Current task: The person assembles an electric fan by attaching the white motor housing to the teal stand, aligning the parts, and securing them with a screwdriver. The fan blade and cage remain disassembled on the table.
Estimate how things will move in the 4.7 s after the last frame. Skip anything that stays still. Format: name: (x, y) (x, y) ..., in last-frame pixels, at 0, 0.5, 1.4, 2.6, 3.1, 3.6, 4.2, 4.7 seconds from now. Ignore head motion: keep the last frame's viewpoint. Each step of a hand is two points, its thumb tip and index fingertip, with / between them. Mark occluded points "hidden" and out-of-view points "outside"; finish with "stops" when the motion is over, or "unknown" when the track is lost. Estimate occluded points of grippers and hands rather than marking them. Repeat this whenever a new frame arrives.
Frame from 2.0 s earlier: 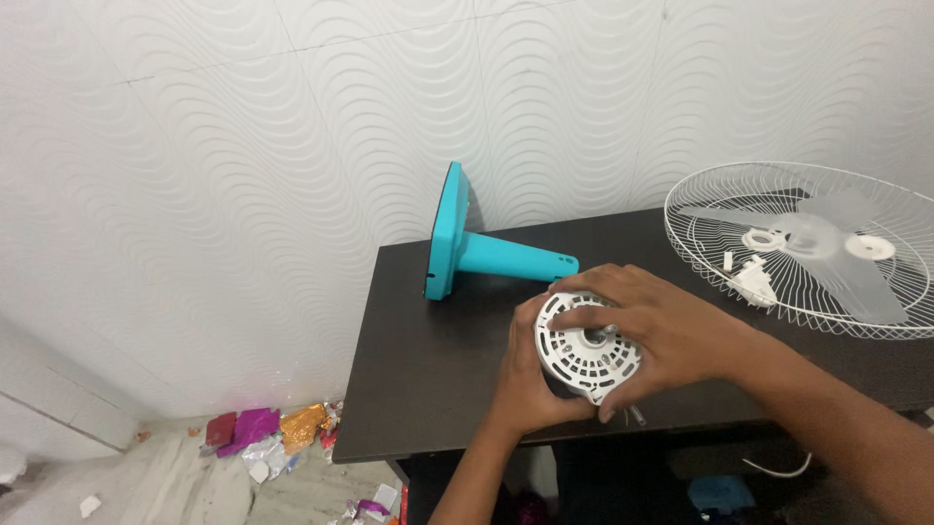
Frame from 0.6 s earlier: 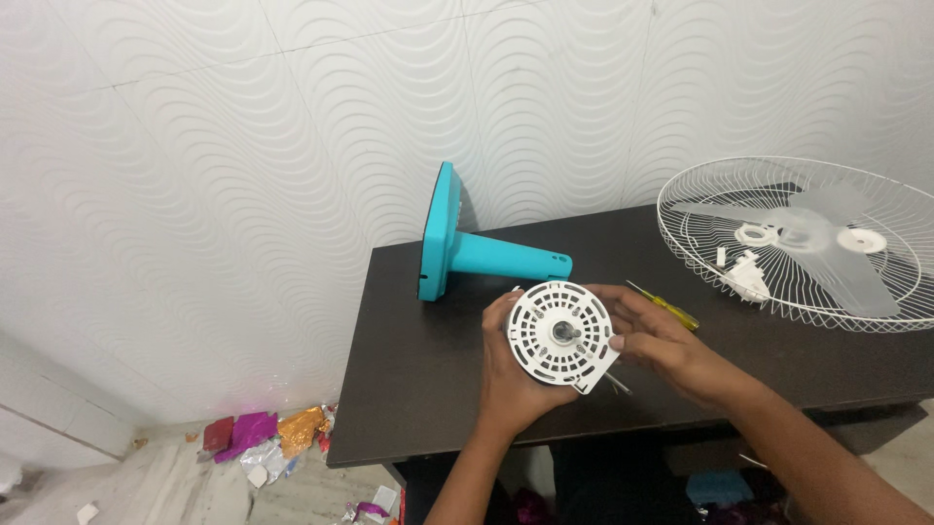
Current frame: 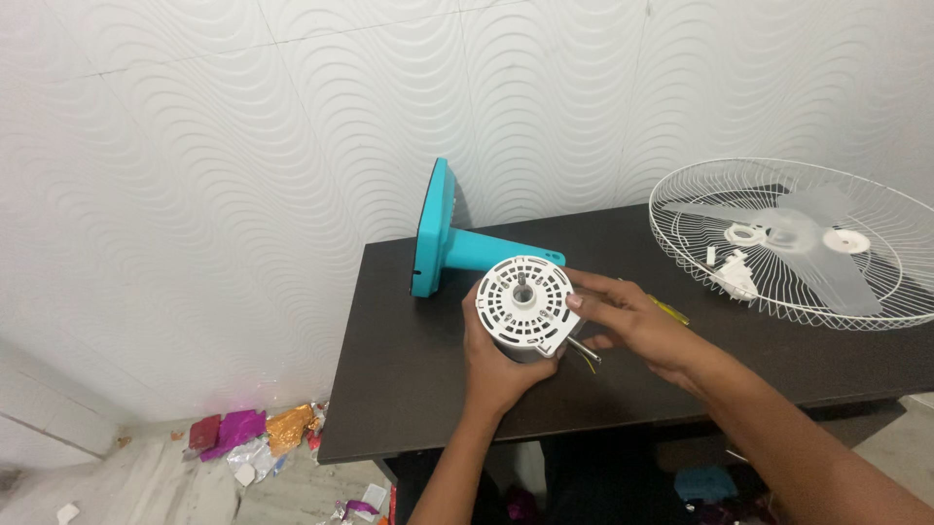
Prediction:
white fan motor housing: (527, 309) (521, 315) (533, 318) (549, 324) (562, 315) (564, 318) (555, 319) (555, 317)
left hand: (564, 351)/(496, 280) (515, 330)/(481, 299) (543, 349)/(485, 286) (571, 364)/(540, 297) (541, 320)/(531, 280) (523, 298)/(511, 289) (519, 326)/(502, 317) (520, 324)/(500, 318)
right hand: (572, 295)/(560, 278) (574, 314)/(555, 280) (556, 333)/(557, 287) (542, 384)/(582, 266) (582, 363)/(597, 264) (589, 368)/(609, 267) (595, 375)/(597, 267) (598, 373)/(594, 267)

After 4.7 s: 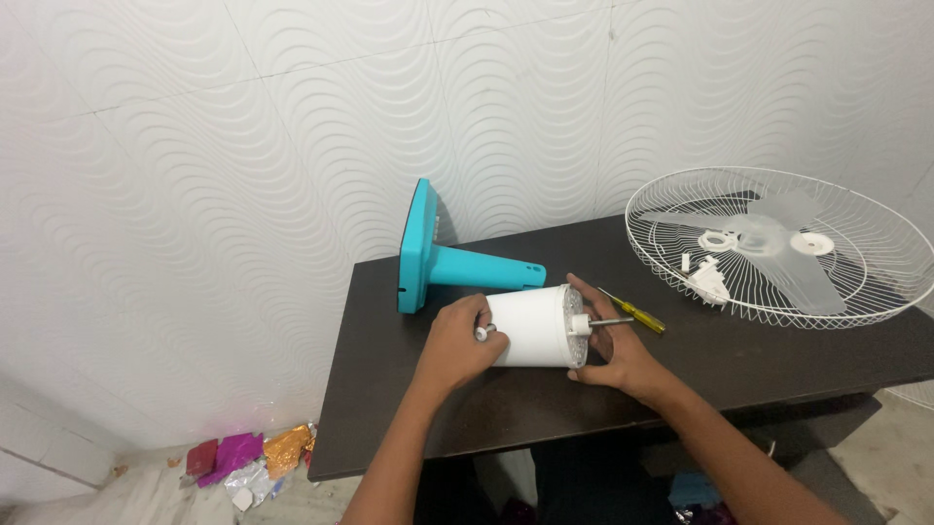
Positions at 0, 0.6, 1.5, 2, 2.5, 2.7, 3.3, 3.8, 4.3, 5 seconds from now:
white fan motor housing: (531, 327) (531, 327) (536, 321) (543, 317) (548, 310) (550, 310) (549, 310) (543, 312) (526, 310) (538, 311)
teal fan stand: (444, 264) (444, 264) (443, 266) (366, 271) (388, 281) (396, 285) stops
left hand: (498, 334)/(479, 329) (496, 336)/(475, 335) (426, 291)/(395, 268) (347, 301)/(318, 310) (359, 313)/(334, 303) (370, 314)/(345, 309) (492, 344)/(460, 299) (527, 338)/(499, 294) (502, 319)/(486, 299) (523, 327)/(489, 293)
right hand: (573, 379)/(568, 277) (574, 380)/(569, 280) (573, 372)/(578, 278) (582, 355)/(589, 275) (589, 342)/(601, 269) (591, 342)/(603, 271) (587, 329)/(597, 275) (639, 288)/(602, 293) (608, 305)/(592, 301) (706, 288)/(718, 254)

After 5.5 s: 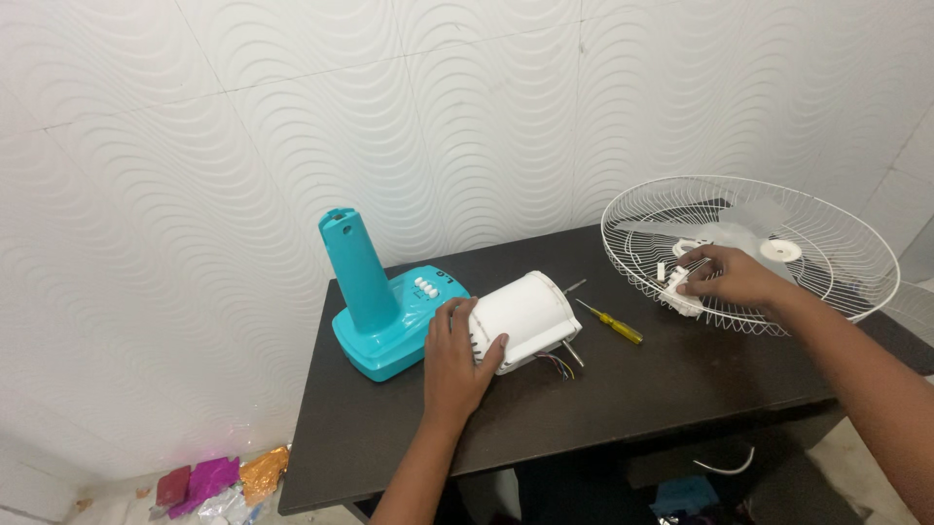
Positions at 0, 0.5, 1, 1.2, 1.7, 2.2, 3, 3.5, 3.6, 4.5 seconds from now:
white fan motor housing: (522, 319) (519, 319) (534, 290) (532, 290) (523, 289) (523, 290) (528, 297) (524, 301) stops
white plastic neck bracket: (680, 293) (678, 276) (627, 296) (611, 338) (613, 341) (601, 332) (556, 341) (545, 364) (544, 363) (546, 373)
left hand: (508, 340)/(475, 299) (529, 361)/(498, 302) (543, 325)/(512, 271) (542, 327)/(511, 272) (531, 310)/(488, 272) (534, 317)/(491, 277) (532, 330)/(499, 280) (524, 335)/(496, 282) (522, 333)/(496, 283) (527, 338)/(502, 287)
right hand: (682, 294)/(680, 267) (695, 278)/(693, 261) (641, 298)/(642, 251) (625, 334)/(621, 287) (623, 330)/(618, 309) (611, 322)/(608, 310) (584, 324)/(584, 312) (575, 341)/(575, 328) (577, 340)/(575, 328) (575, 369)/(559, 328)

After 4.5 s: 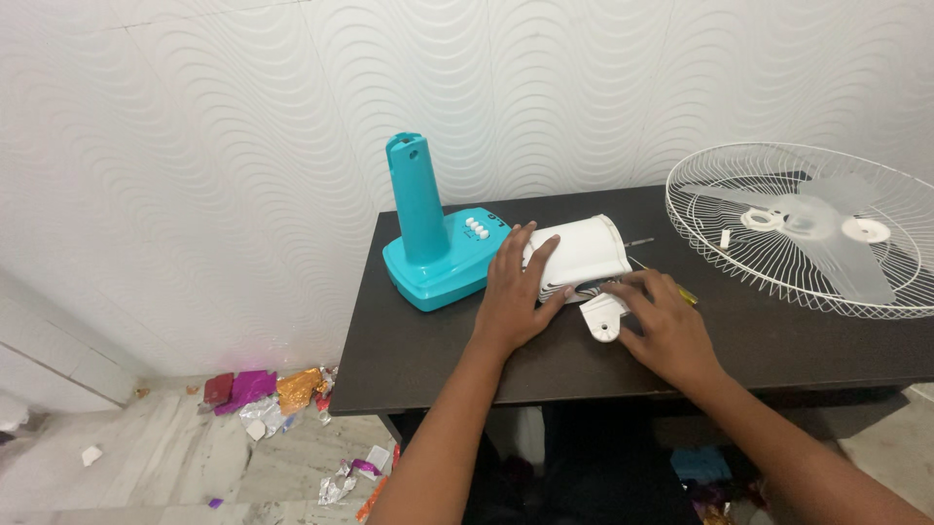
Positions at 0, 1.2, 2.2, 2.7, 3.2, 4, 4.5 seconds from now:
white fan motor housing: (575, 258) (564, 247) (575, 248) (579, 242) (576, 237) (572, 236) (569, 234)
white plastic neck bracket: (604, 316) (597, 293) (611, 310) (621, 301) (631, 297) (614, 290) (610, 289)
left hand: (575, 291)/(557, 236) (577, 303)/(580, 300) (577, 271)/(543, 224) (580, 281)/(543, 223) (579, 270)/(536, 220) (569, 269)/(530, 210) (567, 271)/(528, 211)
right hand: (617, 330)/(608, 287) (613, 307)/(612, 280) (634, 299)/(638, 286) (638, 290)/(641, 280) (648, 278)/(648, 276) (603, 258)/(599, 269) (601, 232)/(588, 251)

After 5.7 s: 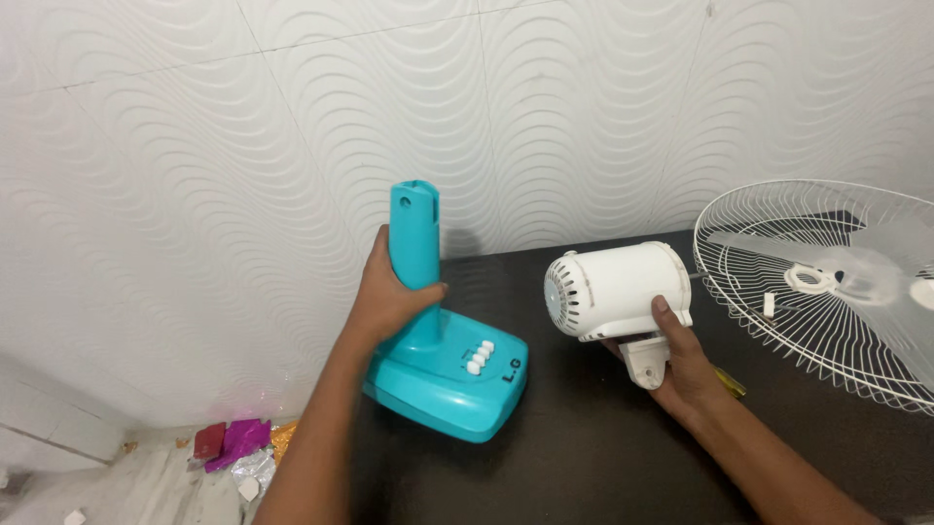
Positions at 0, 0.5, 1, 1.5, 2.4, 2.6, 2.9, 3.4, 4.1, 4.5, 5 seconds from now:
white fan motor housing: (617, 290) (628, 285) (641, 283) (632, 285) (628, 251) (629, 251) (625, 251) (606, 250) (596, 242) (611, 244) (604, 265)
teal fan stand: (426, 332) (420, 381) (445, 306) (461, 327) (472, 348) (470, 350) (468, 350) (452, 346) (446, 348) stops
white plastic neck bracket: (645, 360) (649, 355) (660, 352) (653, 355) (619, 311) (616, 312) (613, 314) (601, 316) (588, 312) (590, 301) (584, 303)
left hand: (444, 288)/(412, 232) (477, 377)/(503, 288) (473, 348)/(521, 304) (515, 365)/(537, 310) (536, 335)/(537, 297) (536, 334)/(537, 299) (544, 338)/(538, 289) (606, 332)/(573, 305) (597, 329)/(563, 315) (593, 319)/(566, 290) (580, 321)/(556, 291)
right hand: (654, 298)/(630, 291) (667, 291)/(638, 288) (677, 291)/(651, 283) (665, 301)/(646, 289) (651, 267)/(639, 257) (652, 268)/(641, 261) (648, 269)/(634, 263) (626, 271)/(614, 271) (610, 275)/(615, 255) (637, 271)/(623, 265) (612, 283)/(611, 292)

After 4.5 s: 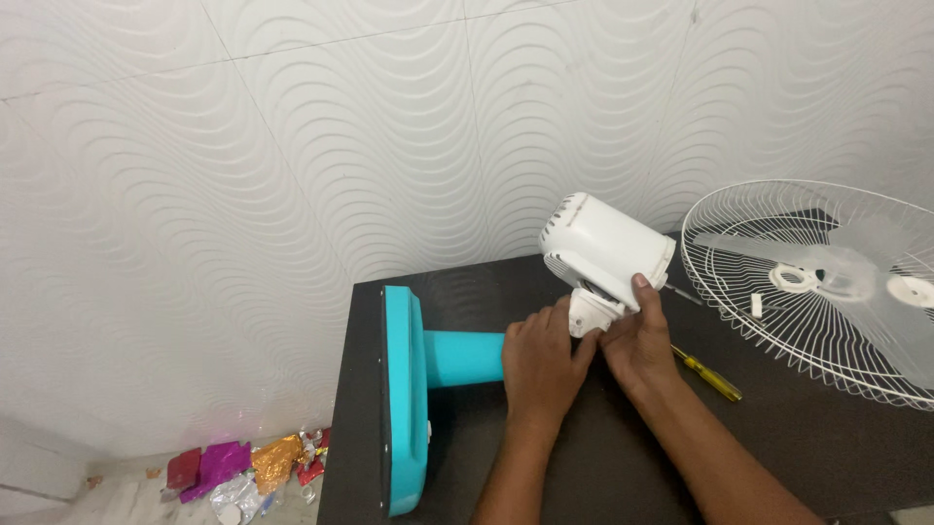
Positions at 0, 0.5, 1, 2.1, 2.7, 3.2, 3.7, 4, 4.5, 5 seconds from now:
white fan motor housing: (607, 251) (601, 273) (596, 277) (599, 269) (612, 270) (615, 271) (615, 271) (617, 268) (618, 277) (611, 286)
teal fan stand: (441, 365) (439, 364) (434, 365) (413, 330) (406, 327) (410, 325) (415, 330) (427, 310) stops
white plastic neck bracket: (591, 312) (584, 314) (582, 317) (563, 318) (570, 302) (575, 301) (574, 306) stops
left hand: (596, 332)/(567, 303) (581, 333)/(555, 303) (582, 335)/(552, 306) (507, 358)/(484, 304) (514, 340)/(483, 280) (522, 342)/(496, 278) (517, 330)/(510, 279) (523, 331)/(523, 274) (525, 334)/(522, 274) (530, 335)/(529, 274)
right hand: (637, 279)/(620, 271) (611, 292)/(608, 299) (624, 321)/(631, 334) (577, 343)/(552, 299) (574, 334)/(567, 279) (569, 336)/(569, 276) (564, 333)/(567, 279) (562, 335)/(557, 287) (560, 340)/(558, 288) (627, 258)/(645, 256)

